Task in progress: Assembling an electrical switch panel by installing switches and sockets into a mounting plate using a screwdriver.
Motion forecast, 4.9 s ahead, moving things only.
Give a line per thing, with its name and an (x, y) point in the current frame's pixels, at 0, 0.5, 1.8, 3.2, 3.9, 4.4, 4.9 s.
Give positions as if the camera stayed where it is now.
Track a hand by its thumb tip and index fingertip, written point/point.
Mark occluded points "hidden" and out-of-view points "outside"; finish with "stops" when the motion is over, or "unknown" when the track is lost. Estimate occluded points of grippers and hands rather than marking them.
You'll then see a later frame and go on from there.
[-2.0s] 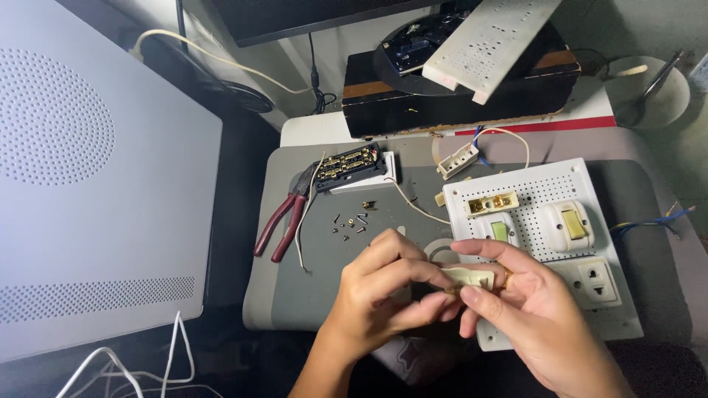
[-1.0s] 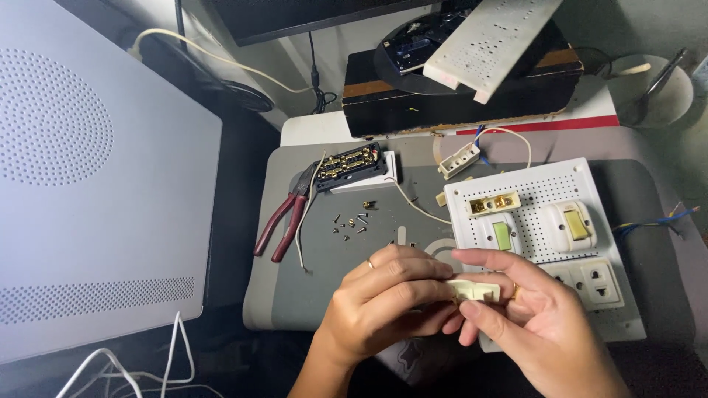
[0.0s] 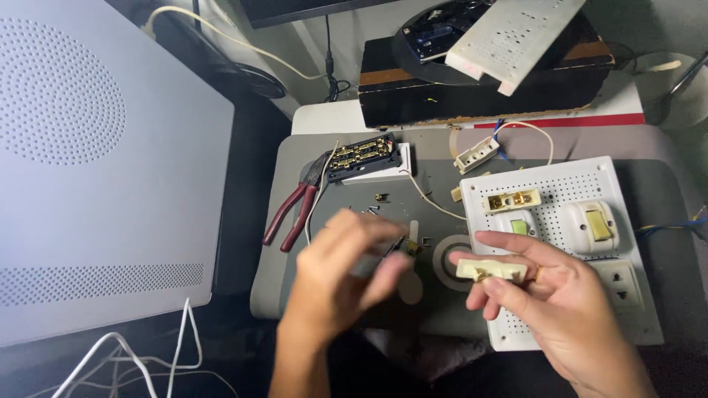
cream plastic fuse holder with brass contacts: (491, 271) (504, 263) (497, 269) (490, 272) stops
black screwdriver with blue cap: (393, 247) (361, 233) (322, 203) (309, 189) (305, 187) stops
left hand: (406, 255)/(400, 236) (363, 254)/(345, 254) (339, 211)/(328, 206) (325, 190)/(312, 186) stops
right hand: (485, 282)/(474, 239) (500, 276)/(493, 230) (493, 280)/(485, 234) (486, 285)/(477, 236) (482, 281)/(471, 238) stops

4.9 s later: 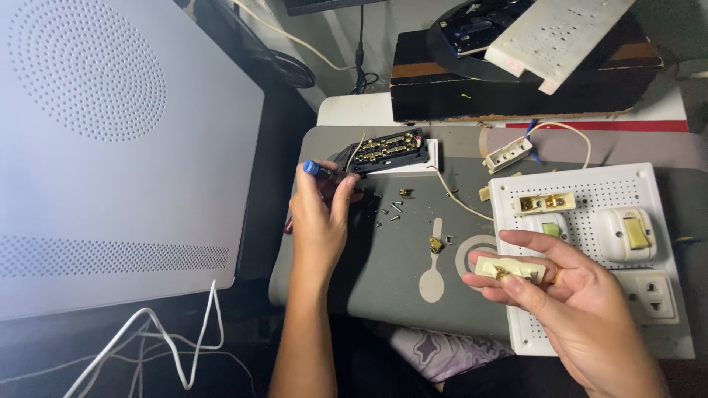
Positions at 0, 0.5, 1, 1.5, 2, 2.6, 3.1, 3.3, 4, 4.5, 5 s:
cream plastic fuse holder with brass contacts: (510, 271) (506, 272) (502, 275) (503, 275) (503, 278) (501, 278) (499, 281) (498, 281) (494, 287) (503, 290) (493, 287)
black screwdriver with blue cap: (330, 175) (407, 272) (450, 307) (463, 316) (464, 317) (466, 316) (456, 312) (453, 311) (468, 321) stops
left hand: (350, 179)/(335, 173) (425, 291)/(340, 268) (468, 312)/(475, 279) (494, 316)/(471, 300) (488, 330)/(488, 286) (473, 335)/(496, 286) (468, 332)/(480, 283) (463, 329)/(484, 284) (475, 351)/(484, 293) (484, 356)/(501, 298) (491, 367)/(481, 308)
right hand: (507, 279)/(501, 238) (500, 278)/(488, 259) (492, 283)/(480, 258) (495, 283)/(483, 259) (496, 284)/(482, 268) (491, 286)/(477, 272) (484, 289)/(473, 274) (480, 296)/(475, 275) (477, 300)/(472, 284) stops

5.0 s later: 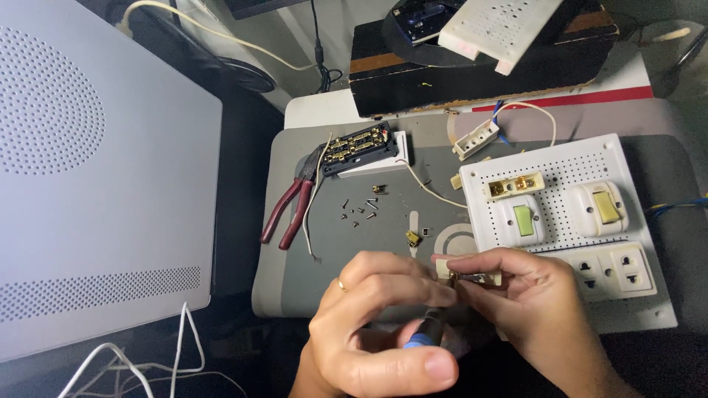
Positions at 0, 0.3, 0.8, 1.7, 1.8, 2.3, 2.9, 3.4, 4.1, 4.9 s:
cream plastic fuse holder with brass contacts: (470, 275) (472, 275) (472, 276) (476, 276) (474, 279) (483, 266) (555, 247) (559, 250) (557, 264) (504, 292)
black screwdriver with blue cap: (431, 325) (431, 329) (438, 336) (438, 336) (436, 343) (417, 351) (460, 276) (480, 278) (470, 281) (441, 295)
left hand: (454, 366)/(444, 305) (441, 351)/(458, 337) (467, 385)/(454, 305) (472, 389)/(460, 307) (472, 394)/(467, 316) (426, 396)/(446, 313) (461, 291)/(435, 290) (482, 291)/(494, 264) (473, 296)/(481, 263) (505, 326)/(484, 304)
right hand: (454, 288)/(450, 273) (455, 286)/(450, 269) (458, 289)/(454, 271) (461, 289)/(455, 273) (459, 289)/(454, 273) (469, 282)/(466, 273) (532, 239)/(540, 231) (532, 252)/(551, 240) (526, 264)/(557, 261) (512, 316)/(527, 304)

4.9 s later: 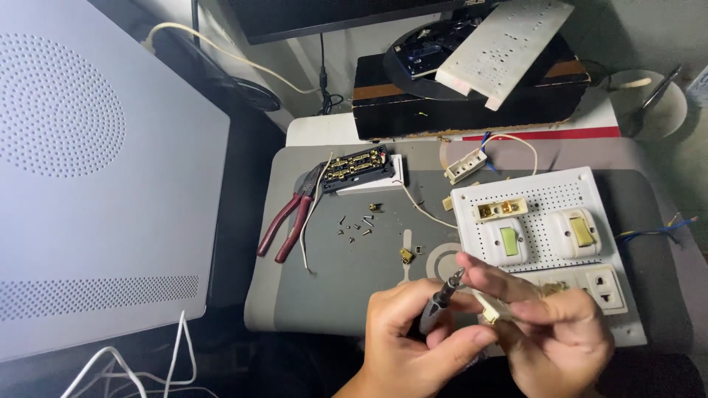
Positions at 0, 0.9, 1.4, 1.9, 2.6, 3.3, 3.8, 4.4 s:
cream plastic fuse holder with brass contacts: (492, 306) (474, 296) (540, 269) (556, 264) (549, 266) (543, 261) (486, 280) (484, 288)
black screwdriver with blue cap: (436, 306) (432, 279) (455, 289) (470, 291) (478, 289) (487, 277) (419, 270) (432, 286)
left hand: (494, 335)/(475, 316) (467, 303)/(471, 292) (450, 302)/(459, 274) (466, 307)/(473, 280) (472, 308)/(477, 280) (469, 300)/(485, 276) (460, 294)/(456, 258) (468, 305)/(452, 279)
right hand: (500, 328)/(513, 318) (474, 307)/(492, 312) (517, 266)/(526, 245) (536, 265)/(549, 245) (534, 251)/(542, 241) (530, 248)/(537, 240) (475, 301)/(466, 262) (481, 310)/(493, 290)

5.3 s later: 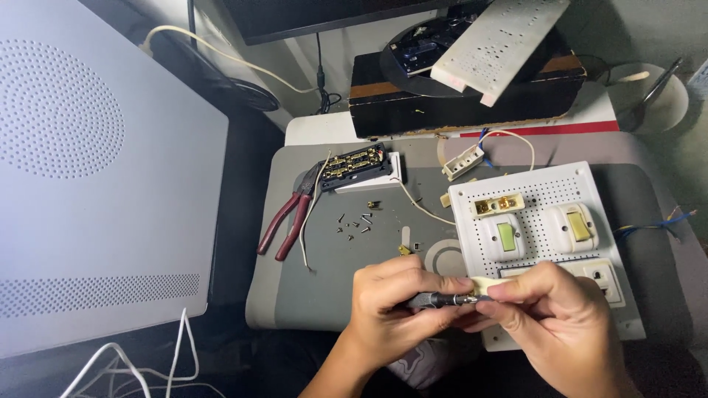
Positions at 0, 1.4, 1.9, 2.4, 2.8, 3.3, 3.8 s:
cream plastic fuse holder with brass contacts: (487, 287) (506, 245) (493, 249) (459, 269) (481, 308) (478, 305) (474, 303)
black screwdriver with blue cap: (429, 300) (367, 223) (417, 235) (434, 302) (438, 301) (430, 303) (427, 295)
left hand: (474, 306)/(465, 283) (377, 228)/(373, 230) (422, 250)/(404, 247) (444, 283)/(457, 281) (449, 299)/(462, 288) (454, 318)/(464, 296) (448, 313)/(450, 292)
right hand: (484, 312)/(499, 300) (518, 245)/(476, 212) (486, 265)/(468, 218) (462, 294)/(438, 241) (467, 315)/(446, 272) (457, 316)/(439, 300) (457, 312)/(440, 285)

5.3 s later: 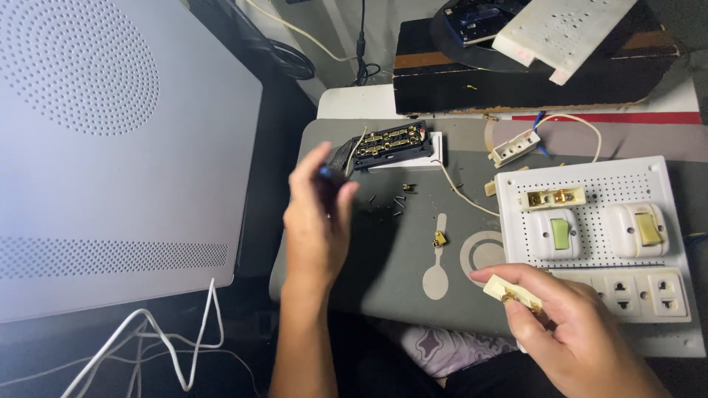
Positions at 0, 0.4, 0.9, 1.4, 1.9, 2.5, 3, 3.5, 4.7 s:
cream plastic fuse holder with brass contacts: (512, 294) (520, 295) (522, 294) (518, 294) (515, 295) (506, 297) (501, 299) (504, 301) (547, 284)
black screwdriver with blue cap: (330, 184) (319, 182) (328, 174) (342, 174) (338, 174) (370, 198) (389, 209) (427, 236) (331, 172)
small metal screw: hidden hidden hidden hidden hidden (430, 234) (452, 251) (496, 298) hidden
left hand: (351, 189)/(323, 151) (342, 198)/(308, 146) (343, 179)/(323, 159) (362, 183)/(340, 166) (361, 184)/(337, 169) (374, 184)/(359, 183) (395, 198)/(373, 197) (437, 234)/(417, 207) (339, 172)/(340, 171)
right hand: (511, 305)/(473, 281) (518, 306)/(478, 282) (522, 305)/(482, 279) (517, 307)/(478, 281) (516, 307)/(474, 282) (505, 306)/(463, 282) (497, 307)/(455, 284) (497, 310)/(457, 285) (548, 290)/(516, 267)

